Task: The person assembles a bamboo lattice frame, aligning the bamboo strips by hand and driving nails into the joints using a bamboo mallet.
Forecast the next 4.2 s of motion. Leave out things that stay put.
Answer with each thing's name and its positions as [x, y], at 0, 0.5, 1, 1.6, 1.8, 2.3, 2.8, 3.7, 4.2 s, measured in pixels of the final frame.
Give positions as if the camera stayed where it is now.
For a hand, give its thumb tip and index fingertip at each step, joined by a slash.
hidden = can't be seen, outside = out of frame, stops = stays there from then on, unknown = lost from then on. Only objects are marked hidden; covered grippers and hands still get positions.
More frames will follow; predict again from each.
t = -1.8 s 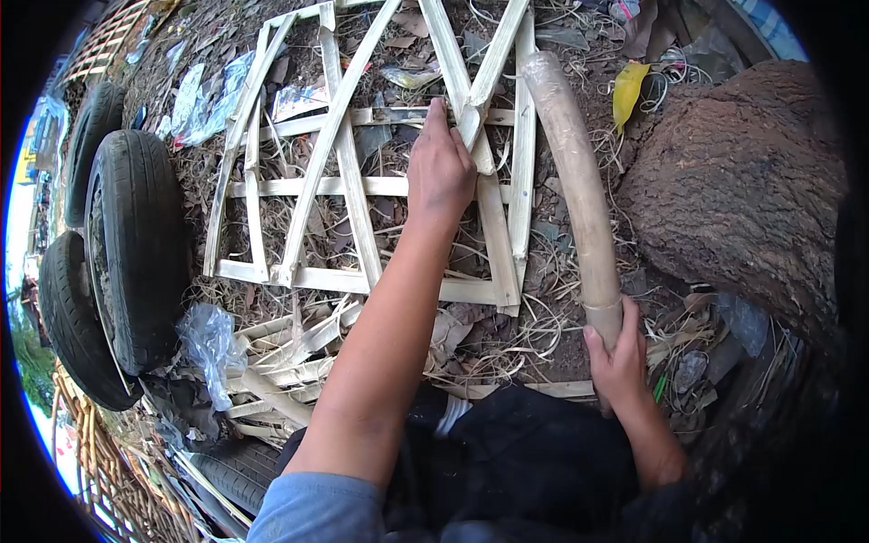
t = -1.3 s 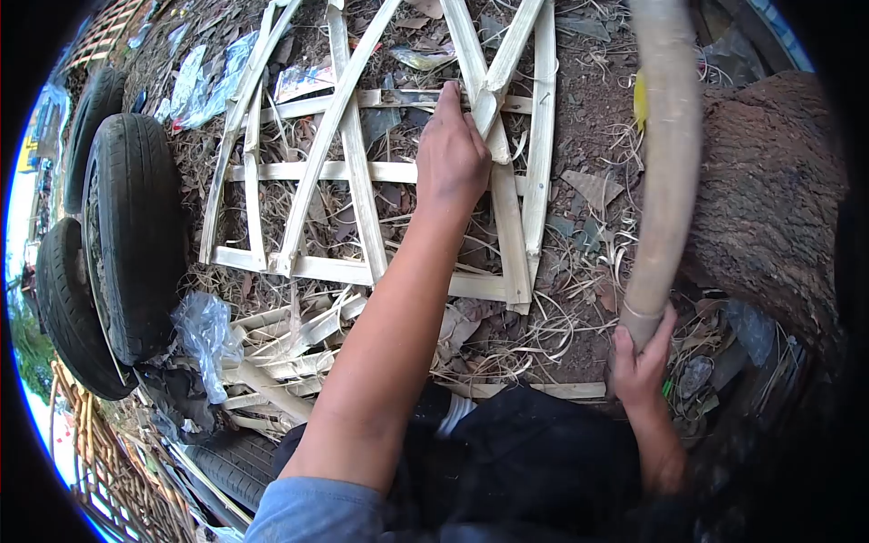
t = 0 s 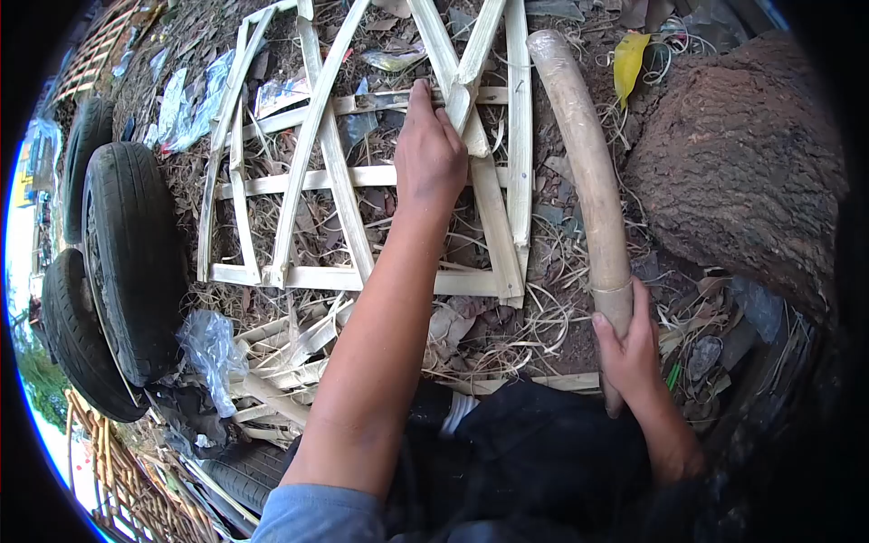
thick bamboo mallet stick: [602, 210] [598, 199] [640, 201] [600, 216] [587, 232] [592, 229] [617, 204] [608, 229] [594, 231]
bamboo lattice frame: [356, 136] [356, 136] [356, 136] [356, 136] [356, 136] [356, 136] [356, 136] [356, 136] [334, 130]
left hand: [436, 106]/[419, 80] [435, 109]/[417, 84] [434, 109]/[415, 82] [433, 106]/[415, 81] [434, 108]/[413, 82] [433, 101]/[413, 76] [431, 107]/[411, 85] [449, 279]/[382, 192] [328, 497]/[315, 490]
right hand: [607, 316]/[637, 270] [593, 323]/[622, 271] [610, 318]/[648, 268] [610, 326]/[639, 280] [604, 338]/[629, 290] [611, 345]/[641, 298] [619, 333]/[650, 284] [612, 327]/[645, 295] [493, 220]/[550, 192]

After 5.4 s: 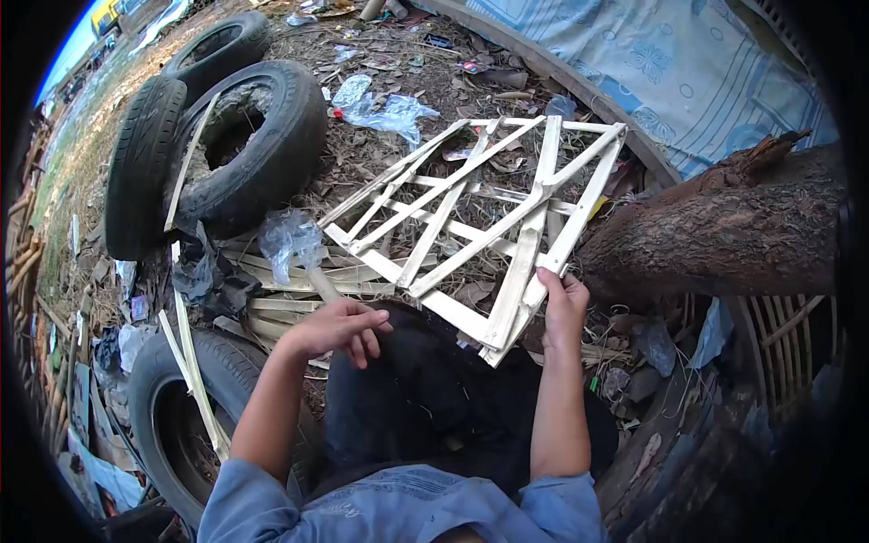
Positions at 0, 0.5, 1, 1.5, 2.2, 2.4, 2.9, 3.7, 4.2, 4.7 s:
bamboo lattice frame: [468, 217] [496, 197] [513, 196] [502, 206] [506, 204] [510, 203] [453, 177] [422, 167] [473, 215] [472, 194]
left hand: [383, 311]/[384, 329] [376, 227]/[362, 238] [385, 226]/[381, 231] [389, 251]/[383, 252] [404, 239]/[397, 243] [396, 225]/[394, 233] [308, 184]/[316, 192] [389, 191]/[395, 205] [487, 285]/[490, 314] [377, 297]/[359, 269]
right hand: [541, 268]/[538, 266] [607, 228]/[599, 231] [639, 213]/[632, 218] [625, 229]/[619, 224] [622, 238]/[616, 232] [627, 229]/[621, 223] [603, 207]/[593, 203] [522, 332]/[524, 319] [545, 300]/[543, 285] [553, 265]/[551, 262]

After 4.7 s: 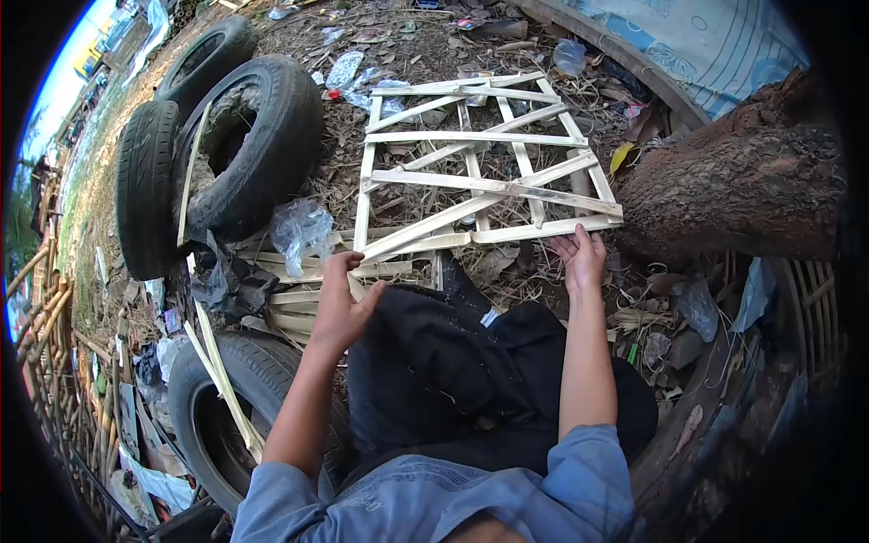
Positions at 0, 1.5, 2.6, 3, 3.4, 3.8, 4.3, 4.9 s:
bamboo lattice frame: [478, 156] [485, 140] [475, 149] [474, 154] [473, 154] [469, 158] [469, 155] [471, 120]
left hand: [380, 283]/[359, 256] [346, 215]/[349, 216] [434, 238]/[434, 206] [434, 243]/[433, 209] [435, 244]/[437, 206] [446, 251]/[441, 218] [460, 279]/[451, 262] [461, 255]/[453, 242]
right hand: [578, 225]/[576, 221] [519, 259]/[528, 211] [506, 271]/[508, 226] [508, 270]/[508, 229] [520, 262]/[511, 229] [514, 262]/[502, 239] [497, 232]/[497, 231] [483, 204]/[490, 194]

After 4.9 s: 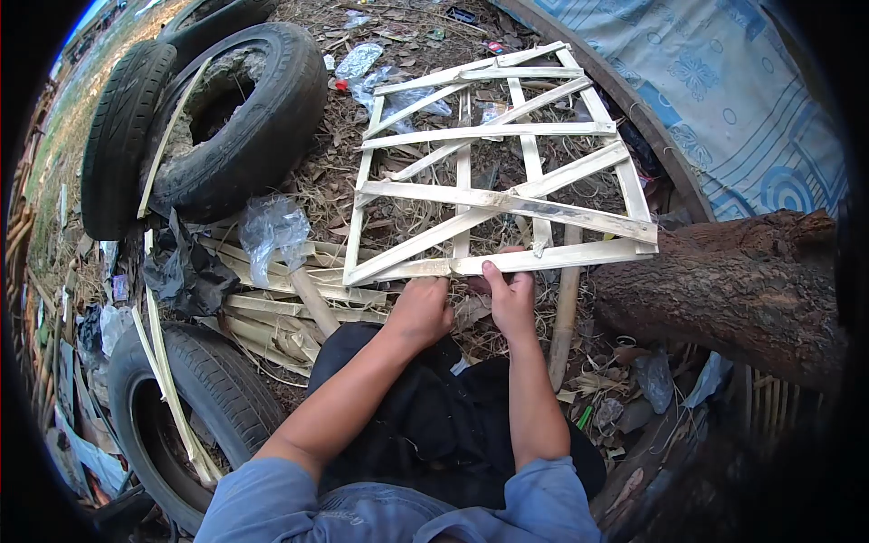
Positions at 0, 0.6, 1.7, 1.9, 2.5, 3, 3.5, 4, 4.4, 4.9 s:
bamboo lattice frame: [489, 160] [457, 160] [452, 164] [452, 164] [452, 164] [452, 164] [452, 164] [452, 164] [452, 164] [456, 153]
left hand: [449, 306]/[442, 290] [435, 309]/[434, 285] [434, 304]/[420, 277] [435, 294]/[419, 266] [435, 295]/[418, 267] [436, 294]/[418, 267] [436, 294]/[417, 267] [437, 294]/[417, 267] [428, 268]/[403, 239] [421, 242]/[423, 217]
right hand: [487, 262]/[495, 252] [478, 249]/[469, 248] [447, 262]/[451, 257] [440, 262]/[444, 257] [443, 256]/[442, 257] [452, 253]/[448, 256] [448, 254]/[446, 255] [460, 264]/[461, 262] [467, 290]/[497, 255] [473, 272]/[498, 243]

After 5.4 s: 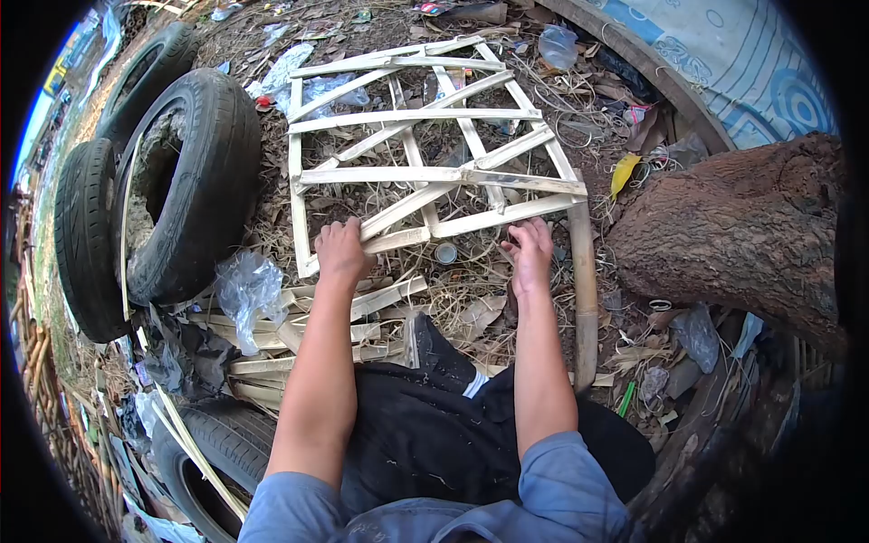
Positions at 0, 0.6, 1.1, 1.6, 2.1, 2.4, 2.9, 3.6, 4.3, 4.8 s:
thick bamboo mallet stick: [585, 278] [585, 278] [613, 288] [697, 260] [743, 295] [734, 315] [657, 385] [635, 401] stops
bamboo lattice frame: [424, 147] [473, 149] [498, 144] [494, 156] [512, 152] [535, 155] [486, 151] [465, 158] [459, 155] [438, 158]
left hand: [366, 256]/[355, 232] [505, 268]/[474, 227] [534, 249]/[491, 206] [528, 263]/[496, 230] [550, 241]/[541, 211] [569, 240]/[564, 208] [427, 171]/[401, 163] [429, 192]/[400, 203] [450, 199]/[420, 209] [499, 193]/[482, 165]
right hand: [513, 226]/[522, 211] [579, 237]/[608, 209] [604, 301]/[636, 265] [664, 309]/[705, 264] [711, 375]/[730, 310] [722, 410]/[720, 347] [653, 456]/[663, 405] [627, 467]/[641, 420] [625, 464]/[637, 420] [627, 453]/[637, 411]

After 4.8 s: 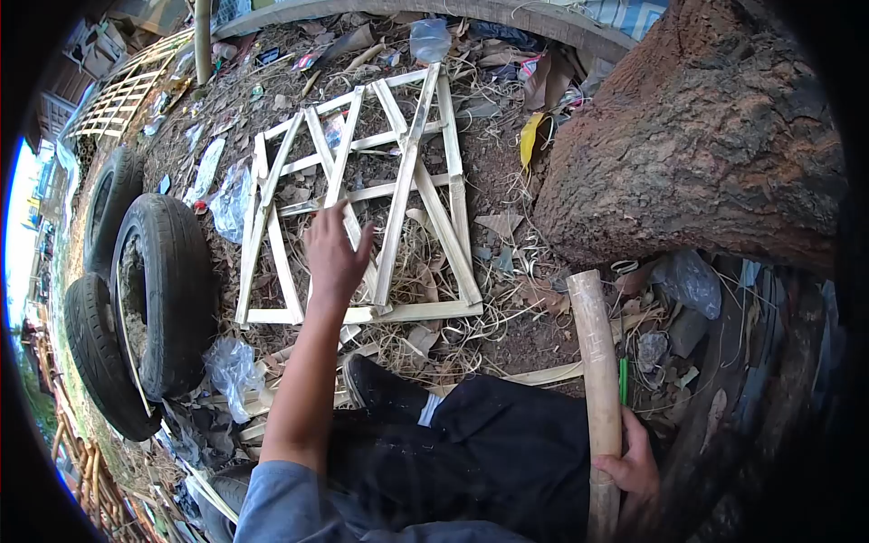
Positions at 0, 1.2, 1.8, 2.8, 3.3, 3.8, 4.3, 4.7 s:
thick bamboo mallet stick: [602, 394] [610, 398] [595, 428] [568, 327] [567, 330] [565, 326] [559, 321] [583, 302]
left hand: [371, 228]/[348, 208] [460, 217]/[440, 166] [328, 485]/[283, 458] [314, 469]/[290, 446] [313, 469]/[291, 444] [314, 469]/[293, 446] [207, 253]/[210, 250] [223, 205]/[228, 196]
right hand: [593, 461]/[608, 404] [594, 448]/[614, 386] [582, 452]/[595, 396] [571, 360]/[585, 323] [572, 361]/[586, 329] [573, 361]/[585, 329] [570, 363]/[581, 316] [585, 359]/[601, 316]

